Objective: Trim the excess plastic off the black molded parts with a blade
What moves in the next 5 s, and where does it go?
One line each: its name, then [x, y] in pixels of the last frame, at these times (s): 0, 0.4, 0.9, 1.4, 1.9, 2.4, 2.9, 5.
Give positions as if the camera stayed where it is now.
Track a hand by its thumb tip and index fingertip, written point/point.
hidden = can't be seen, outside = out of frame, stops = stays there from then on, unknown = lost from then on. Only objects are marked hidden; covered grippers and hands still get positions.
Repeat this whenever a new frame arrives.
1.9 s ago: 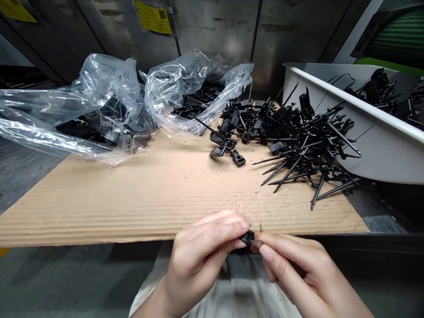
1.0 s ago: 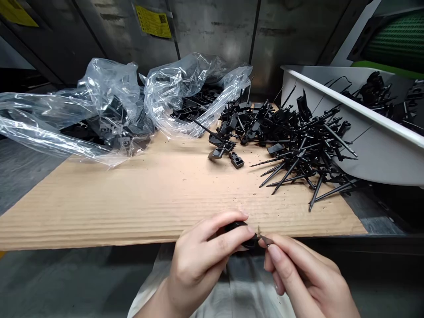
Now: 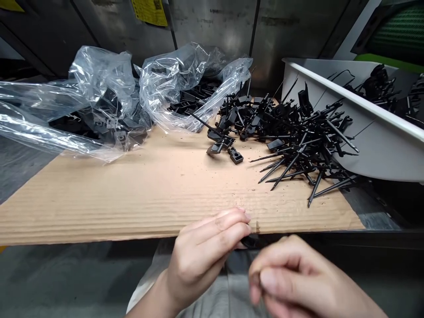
metal trimming blade: [267, 244] [273, 244] [257, 242] [259, 236] [261, 250] [256, 240] [251, 275] hidden
left hand: [239, 245]/[253, 237] [243, 241]/[254, 228] [244, 243]/[257, 232] [246, 249]/[260, 243] [238, 237]/[252, 233] [236, 234]/[251, 239] [234, 230]/[249, 235] unknown
right hand: [255, 264]/[253, 299] [269, 254]/[254, 242] [258, 255]/[245, 234] [264, 249]/[250, 237] [269, 257]/[256, 257] [264, 248]/[258, 252] [257, 276]/[262, 303] unknown

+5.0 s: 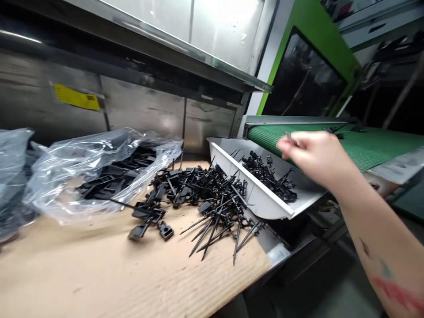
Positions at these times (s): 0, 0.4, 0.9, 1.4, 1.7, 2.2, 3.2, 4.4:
metal trimming blade: [289, 137] [310, 112] [327, 91] outside outside outside [192, 275] [190, 300]
black plastic sprue runner: hidden hidden hidden [157, 294] outside [154, 312] hidden hidden
flat black molded lever: hidden hidden hidden outside outside outside [168, 308] [171, 305]
black molded buckle part: hidden hidden hidden [148, 267] [150, 298] [86, 307] stops
black molded buckle part: hidden hidden hidden [164, 249] hidden hidden [119, 290] [119, 290]

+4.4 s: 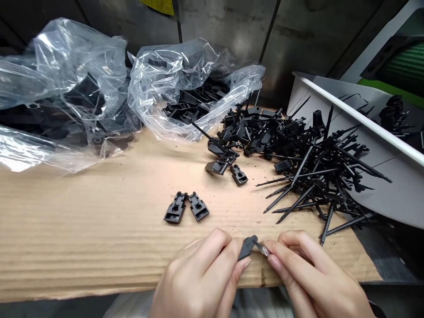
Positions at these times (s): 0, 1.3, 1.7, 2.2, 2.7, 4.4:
metal trimming blade: [263, 250] [258, 252] [251, 249] [254, 261] [250, 258] hidden
flat black molded lever: [247, 247] [240, 250] [241, 251] [243, 251] [242, 251] [233, 252]
left hand: [236, 258]/[248, 253] [232, 235]/[234, 259] [232, 237]/[236, 257] [232, 236]/[236, 257] [232, 237]/[234, 259] [239, 251]/[244, 250]
right hand: [277, 254]/[259, 246] [281, 273]/[268, 257] [277, 271]/[255, 252] [278, 277]/[261, 257] [276, 276]/[258, 255] unknown

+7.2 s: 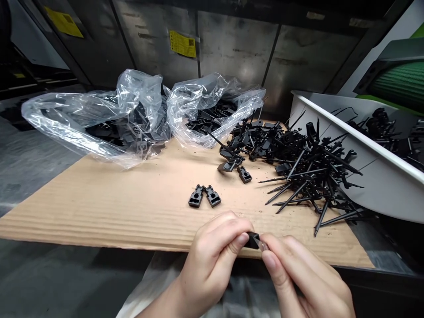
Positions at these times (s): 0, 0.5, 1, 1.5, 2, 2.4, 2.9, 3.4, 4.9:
metal trimming blade: [261, 245] [269, 232] [274, 258] [297, 267] [263, 235] [260, 230] [267, 234] [262, 232] [260, 244]
flat black molded lever: [252, 240] [252, 241] [258, 235] [251, 232] [244, 227] [245, 227] [246, 227] [246, 229] [248, 233]
left hand: [245, 233]/[258, 245] [245, 232]/[259, 242] [250, 229]/[261, 238] [246, 228]/[264, 227] [242, 225]/[257, 226] [243, 227]/[260, 229] [240, 223]/[258, 229] [241, 225]/[259, 232] [241, 232]/[260, 230]
right hand: [266, 258]/[256, 247] [271, 247]/[261, 233] [266, 251]/[261, 242] [271, 258]/[271, 265] [271, 251]/[263, 241] [269, 247]/[260, 234] [276, 248]/[264, 231] [273, 248]/[259, 230] [263, 252]/[274, 287]

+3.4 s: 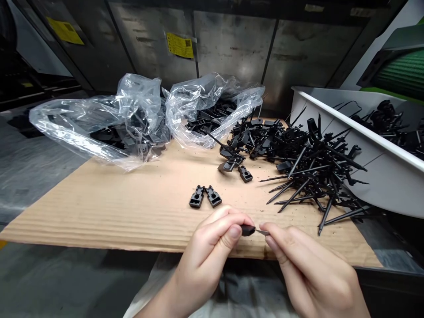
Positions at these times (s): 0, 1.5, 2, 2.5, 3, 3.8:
metal trimming blade: [263, 232] [261, 244] [262, 241] [274, 267] [298, 264] [292, 235]
left hand: [241, 226]/[259, 232] [242, 232]/[261, 231] [244, 234]/[263, 232] [243, 234]/[261, 229] [242, 224]/[258, 230] [203, 110]/[209, 92]
right hand: [274, 248]/[260, 230] [264, 252]/[276, 287] [265, 252]/[273, 284] [260, 249]/[263, 284] [295, 233]/[284, 240] [286, 226]/[272, 208]

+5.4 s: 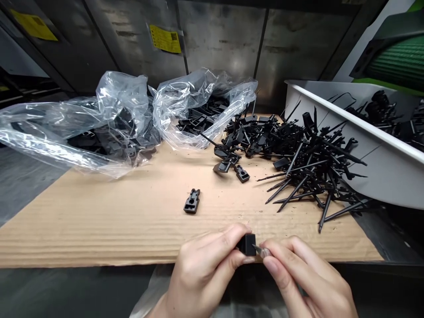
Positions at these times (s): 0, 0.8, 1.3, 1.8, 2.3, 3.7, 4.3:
metal trimming blade: [262, 252] [260, 242] [282, 251] [279, 226] [275, 229] [291, 261] [266, 246]
black molded buckle part: [247, 245] [249, 244] [249, 237] [247, 247] [250, 257] [238, 240] [243, 244]
left hand: [242, 252]/[260, 236] [240, 251]/[256, 234] [241, 242]/[252, 227] [247, 253]/[260, 240] [245, 258]/[266, 241] [246, 249]/[251, 239] [242, 242]/[258, 240]
right hand: [273, 256]/[262, 243] [269, 246]/[257, 252] [280, 246]/[273, 268] [265, 226]/[262, 228] [266, 232]/[260, 236] [297, 276]/[281, 262] [275, 262]/[262, 246]

